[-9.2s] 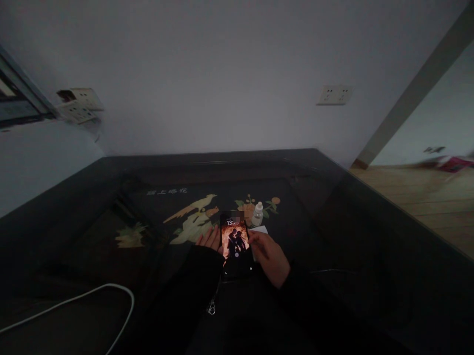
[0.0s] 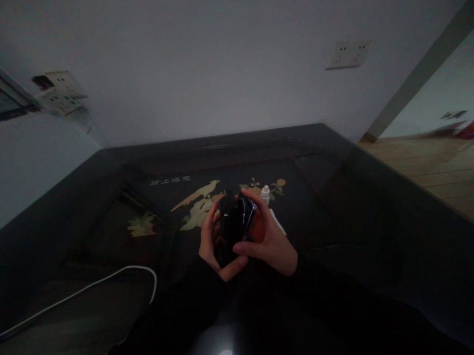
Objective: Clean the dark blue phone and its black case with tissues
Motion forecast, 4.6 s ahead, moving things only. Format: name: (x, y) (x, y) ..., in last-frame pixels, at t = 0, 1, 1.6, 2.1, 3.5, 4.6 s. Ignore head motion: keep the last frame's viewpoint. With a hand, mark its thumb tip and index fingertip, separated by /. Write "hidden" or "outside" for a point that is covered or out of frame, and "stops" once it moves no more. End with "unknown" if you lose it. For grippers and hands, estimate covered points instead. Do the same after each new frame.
dark blue phone: (244, 227) (244, 227) (241, 227) (239, 227) (226, 228) (227, 229)
black phone case: (227, 229) (208, 233) (203, 239) (192, 244) (188, 238) (192, 239)
left hand: (246, 253)/(215, 204) (235, 251)/(205, 210) (232, 253)/(204, 213) (224, 256)/(196, 214) (193, 238)/(180, 208) (194, 242)/(188, 224)
right hand: (235, 252)/(245, 194) (231, 246)/(242, 195) (227, 247)/(238, 198) (219, 251)/(233, 200) (202, 227)/(218, 203) (210, 223)/(224, 203)

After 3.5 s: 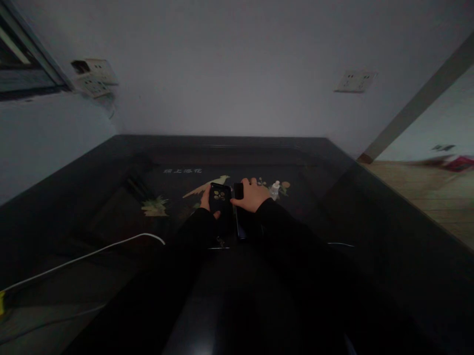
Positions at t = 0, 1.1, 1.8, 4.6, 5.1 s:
dark blue phone: (244, 210) (243, 212) (242, 215) (277, 207) (277, 207)
white bottle cap: (276, 184) (276, 184) (276, 184) (279, 180) (293, 169)
left hand: (220, 211)/(209, 186) (219, 215)/(212, 202) (221, 218)/(213, 202) unknown
right hand: (231, 201)/(243, 185) (234, 202)/(245, 187) (233, 202)/(243, 189) (284, 174)/(283, 176) (299, 160)/(297, 161)

